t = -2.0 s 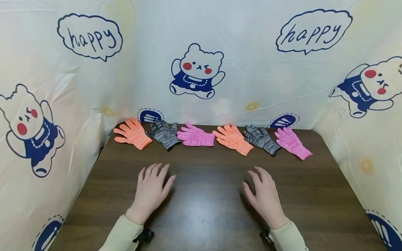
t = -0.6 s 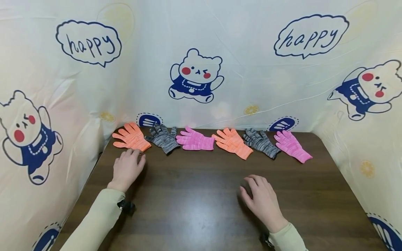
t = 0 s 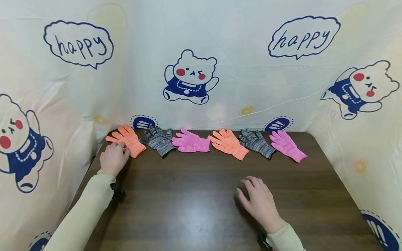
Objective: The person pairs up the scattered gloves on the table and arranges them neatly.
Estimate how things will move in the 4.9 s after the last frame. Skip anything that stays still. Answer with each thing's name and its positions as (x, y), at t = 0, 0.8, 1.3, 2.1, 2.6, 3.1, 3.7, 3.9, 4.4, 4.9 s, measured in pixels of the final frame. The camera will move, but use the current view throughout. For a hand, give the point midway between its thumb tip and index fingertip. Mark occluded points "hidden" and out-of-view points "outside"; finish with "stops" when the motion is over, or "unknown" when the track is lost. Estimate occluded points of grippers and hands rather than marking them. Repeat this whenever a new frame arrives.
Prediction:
orange knit glove: (129, 142) (130, 141) (130, 142) (129, 144) (128, 146) (128, 149) (129, 147) (131, 146) (144, 146) (162, 153)
left hand: (120, 150) (120, 145) (120, 146) (118, 148) (116, 150) (116, 152) (115, 150) (116, 149) (130, 148) (149, 154)

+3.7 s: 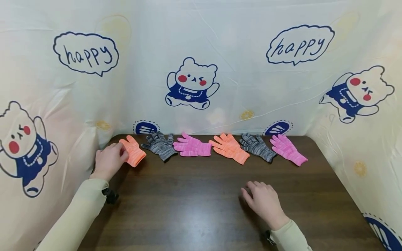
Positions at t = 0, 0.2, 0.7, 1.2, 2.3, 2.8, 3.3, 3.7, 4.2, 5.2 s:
orange knit glove: (133, 151) (134, 150) (147, 149) (165, 156) (189, 181) (195, 194) stops
left hand: (119, 154) (120, 153) (133, 152) (152, 158) (177, 182) (184, 194) (185, 198) (186, 200) (192, 205) (191, 208)
right hand: (239, 190) (239, 191) (239, 191) (239, 192) (239, 194) (238, 195) (238, 195) (237, 195) (235, 195) (233, 173)

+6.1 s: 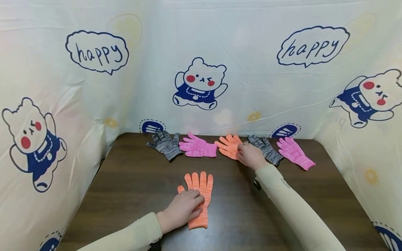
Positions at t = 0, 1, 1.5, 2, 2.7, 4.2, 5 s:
orange knit glove: (234, 149) (236, 152) (240, 156) (243, 164) (245, 178) (238, 196) (239, 196)
right hand: (232, 154) (234, 156) (237, 159) (241, 166) (244, 180) (235, 199) (233, 198)

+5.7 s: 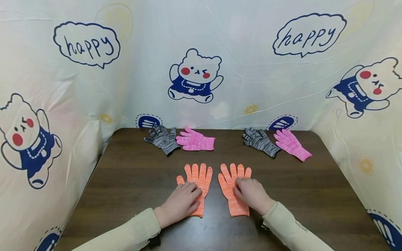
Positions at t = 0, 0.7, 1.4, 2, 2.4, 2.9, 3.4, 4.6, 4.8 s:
left hand: (195, 201) (203, 201) (224, 208) (230, 215) (230, 215) (230, 215) (230, 215) (220, 210) (217, 210)
right hand: (230, 191) (235, 183) (233, 168) (234, 166) (232, 166) (230, 167) (230, 167) (231, 160) (229, 159)

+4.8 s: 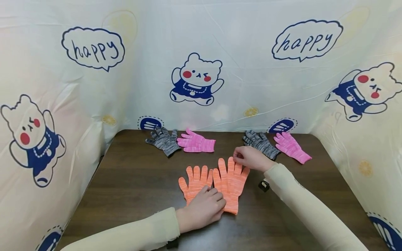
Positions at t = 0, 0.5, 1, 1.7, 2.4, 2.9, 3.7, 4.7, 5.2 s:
orange knit glove: (231, 184) (222, 184) (215, 184) (207, 188) (200, 189) (198, 190) stops
left hand: (217, 210) (208, 211) (201, 212) (192, 214) (185, 217) (183, 218) (184, 220) (188, 218) (189, 218)
right hand: (229, 160) (222, 160) (214, 161) (206, 163) (199, 164) (196, 166) (200, 165) (204, 171) (205, 171)

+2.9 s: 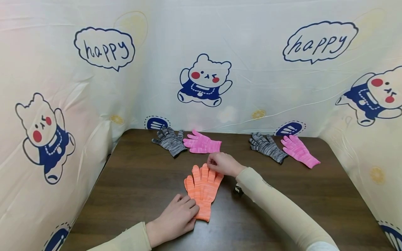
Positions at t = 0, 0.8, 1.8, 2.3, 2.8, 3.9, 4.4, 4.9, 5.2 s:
right hand: (202, 167) (206, 166) (210, 173) (211, 172) (210, 173) (211, 171) (203, 170) (208, 169) (208, 170)

